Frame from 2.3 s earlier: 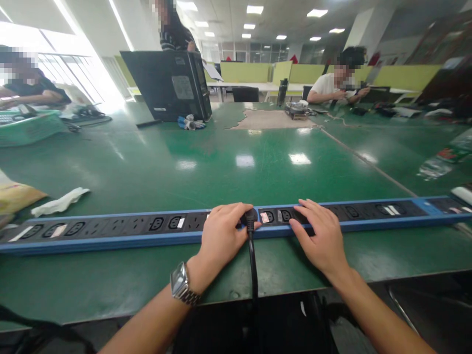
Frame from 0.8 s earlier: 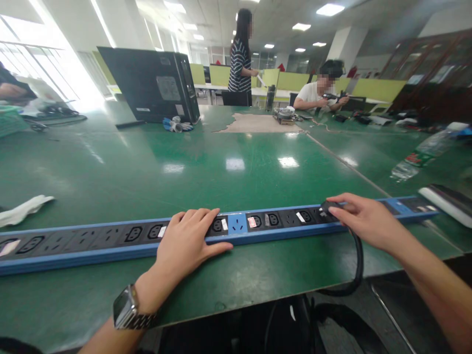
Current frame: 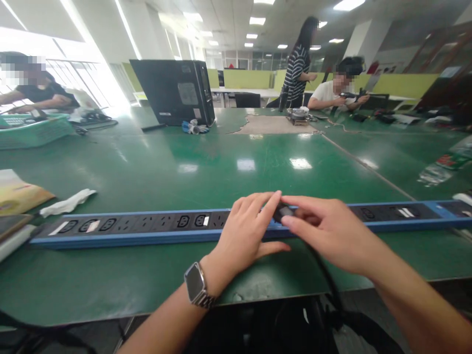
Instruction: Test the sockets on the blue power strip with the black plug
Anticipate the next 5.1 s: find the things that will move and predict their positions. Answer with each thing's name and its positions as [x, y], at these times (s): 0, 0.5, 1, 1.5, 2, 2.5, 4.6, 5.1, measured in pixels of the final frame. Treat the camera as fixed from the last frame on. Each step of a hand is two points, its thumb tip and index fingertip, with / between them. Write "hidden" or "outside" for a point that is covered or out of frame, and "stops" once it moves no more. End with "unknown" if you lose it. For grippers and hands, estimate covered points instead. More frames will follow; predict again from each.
black plug with cord: [283, 211] [215, 217] [216, 218] [275, 215] [311, 203] [333, 208] hidden [386, 199]
left hand: [283, 235]/[276, 194] [225, 223]/[222, 209] [227, 223]/[226, 211] [284, 218]/[281, 205] [276, 228]/[274, 185] [252, 229]/[244, 204] unknown
right hand: [292, 217]/[283, 204] [309, 229]/[307, 234] [308, 228]/[306, 235] [306, 228]/[303, 234] [317, 204]/[309, 198] [334, 204]/[327, 204] unknown

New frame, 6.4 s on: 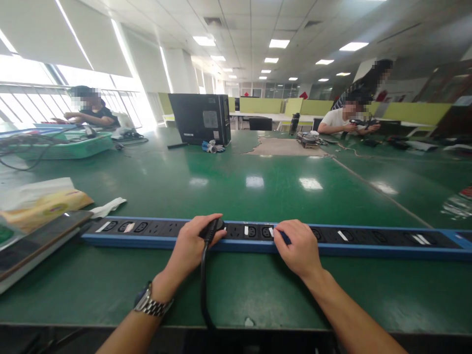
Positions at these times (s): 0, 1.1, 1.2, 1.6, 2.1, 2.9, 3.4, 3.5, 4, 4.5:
black plug with cord: [215, 226] [232, 230] [231, 231] [233, 230] [233, 230] [278, 227] [273, 223] [270, 222] [281, 227] [287, 226]
left hand: [226, 231]/[223, 217] [238, 234]/[236, 220] [238, 235]/[237, 220] [239, 234]/[237, 221] [241, 235]/[237, 222] [285, 234]/[281, 225] [281, 227]/[277, 225] [280, 225]/[276, 227] [288, 232]/[282, 227] [293, 232]/[284, 229]
right hand: [276, 231]/[275, 234] [267, 229]/[266, 221] [267, 229]/[266, 222] [267, 229]/[267, 222] [277, 227]/[272, 221] [313, 212]/[309, 214] [312, 212]/[308, 215] stops

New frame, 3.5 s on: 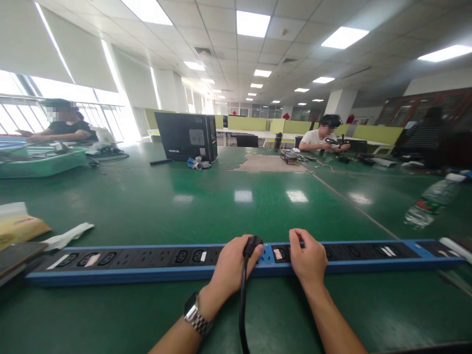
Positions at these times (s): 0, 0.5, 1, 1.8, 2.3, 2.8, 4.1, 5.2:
black plug with cord: [252, 244] [263, 248] [269, 247] [263, 249] [267, 250] [273, 250] [268, 253] [258, 234]
left hand: [261, 247]/[258, 249] [270, 253]/[264, 248] [275, 254]/[266, 251] [272, 252]/[263, 255] [263, 256]/[267, 251] [275, 270]/[269, 240] [266, 260]/[268, 249] [260, 239]/[257, 225]
right hand: [292, 231]/[290, 233] [291, 232]/[289, 234] [290, 232]/[288, 235] [290, 232]/[288, 236] [263, 251]/[266, 249] [276, 247]/[274, 249] [290, 245]/[288, 242] [290, 246]/[288, 243]

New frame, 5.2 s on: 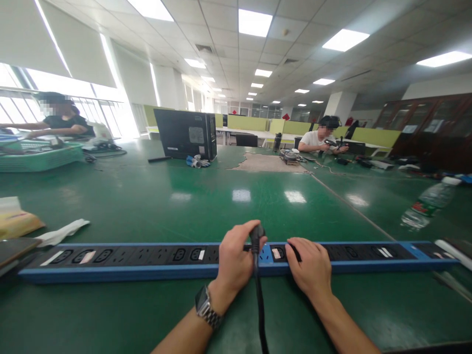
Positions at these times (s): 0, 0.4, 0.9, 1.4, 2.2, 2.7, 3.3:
black plug with cord: [257, 234] [185, 245] [210, 253] [211, 253] [211, 254] [209, 252] [256, 245]
left hand: [259, 239]/[256, 225] [194, 246]/[193, 236] [218, 256]/[217, 244] [219, 259]/[215, 239] [217, 259]/[214, 239] [216, 258]/[212, 239] [262, 250]/[260, 238]

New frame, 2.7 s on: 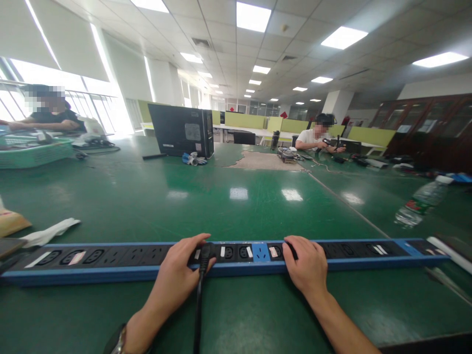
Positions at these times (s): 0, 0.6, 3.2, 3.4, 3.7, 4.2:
black plug with cord: [206, 252] [254, 244] [263, 249] [263, 244] [261, 245] [321, 197]
left hand: [213, 258]/[209, 238] [260, 249]/[258, 237] [256, 256]/[265, 243] [255, 255]/[265, 242] [254, 256]/[261, 232] [257, 265]/[251, 238]

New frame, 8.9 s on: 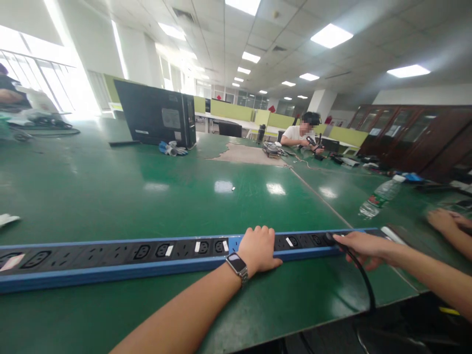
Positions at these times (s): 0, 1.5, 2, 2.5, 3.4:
black plug with cord: [330, 239] hidden hidden [370, 277] [373, 236]
left hand: [283, 264]/[271, 241] [327, 260]/[315, 239] [325, 260]/[311, 238] [326, 262]/[315, 238] [309, 266]/[304, 238]

